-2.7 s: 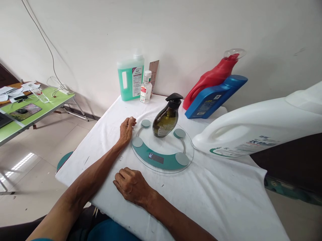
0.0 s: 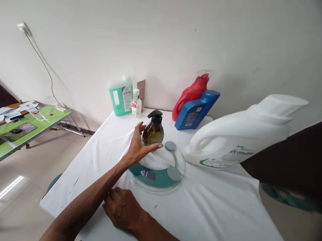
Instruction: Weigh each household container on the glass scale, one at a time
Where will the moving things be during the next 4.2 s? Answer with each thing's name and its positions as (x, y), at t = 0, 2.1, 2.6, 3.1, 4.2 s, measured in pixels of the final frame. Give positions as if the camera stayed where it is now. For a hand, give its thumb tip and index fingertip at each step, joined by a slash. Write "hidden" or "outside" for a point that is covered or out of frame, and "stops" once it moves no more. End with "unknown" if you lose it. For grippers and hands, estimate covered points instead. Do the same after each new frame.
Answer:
dark olive pump bottle: (154, 131) (147, 99) stops
red detergent jug: (190, 96) (196, 90) (186, 94) (162, 99) (155, 125)
left hand: (161, 145)/(145, 122) (197, 95)/(186, 102) (192, 93)/(181, 98) (160, 97)/(147, 107) (125, 122)/(131, 130)

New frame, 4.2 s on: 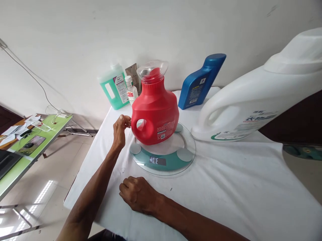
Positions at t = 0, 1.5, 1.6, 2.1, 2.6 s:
left hand: (122, 116)/(131, 124) (124, 123)/(126, 134) stops
right hand: (123, 191)/(126, 194) (122, 195)/(126, 199) stops

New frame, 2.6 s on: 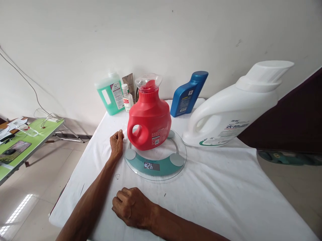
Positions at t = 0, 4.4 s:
left hand: (121, 130)/(121, 140) (172, 98)/(159, 89)

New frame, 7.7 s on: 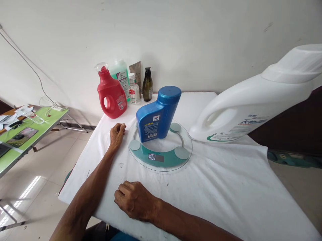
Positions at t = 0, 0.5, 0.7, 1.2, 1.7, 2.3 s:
left hand: (124, 124)/(126, 129) (125, 125)/(126, 129) (126, 126)/(126, 130) (126, 126)/(126, 130) (126, 126)/(126, 130) (136, 130)/(133, 140)

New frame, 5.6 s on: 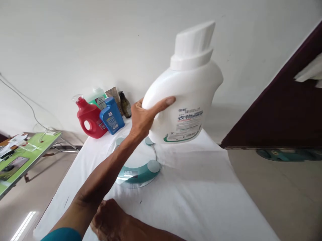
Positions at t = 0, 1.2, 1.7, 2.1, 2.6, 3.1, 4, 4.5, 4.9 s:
large white detergent jug: (182, 97) (120, 132) stops
left hand: (171, 96)/(159, 101) (87, 134)/(102, 140) (95, 146)/(101, 156) (96, 146)/(100, 156) (98, 147)/(100, 157) (99, 148)/(100, 158) (100, 148)/(99, 158) (104, 148)/(103, 159) (90, 153)/(97, 150)
right hand: (91, 226)/(96, 224) (90, 222)/(94, 218) (98, 226)/(95, 234) (95, 226)/(95, 233) (94, 229)/(95, 233) (94, 229)/(96, 233) (89, 230)/(95, 230) (90, 228)/(95, 229) (92, 228)/(96, 233)

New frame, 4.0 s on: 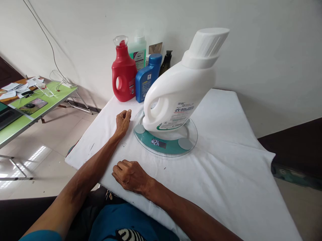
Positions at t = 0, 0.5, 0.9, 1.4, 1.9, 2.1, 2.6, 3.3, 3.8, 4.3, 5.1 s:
blue plastic bottle: (147, 79) (147, 79) (147, 79) (147, 79) (147, 79) (147, 79) (147, 79) (147, 79) (151, 78) (163, 69) (174, 101)
large white detergent jug: (178, 94) (178, 94) (178, 94) (183, 89) (145, 73) (121, 79) (115, 85) (117, 83) stops
left hand: (132, 110)/(128, 119) (135, 111)/(131, 121) (130, 109)/(132, 110) (178, 96)/(161, 99) (140, 76)/(133, 78) (115, 81)/(110, 82) (110, 83)/(107, 88) (158, 83)/(146, 71) (154, 77)/(142, 76) (165, 68)/(153, 69) (168, 100)/(160, 95)

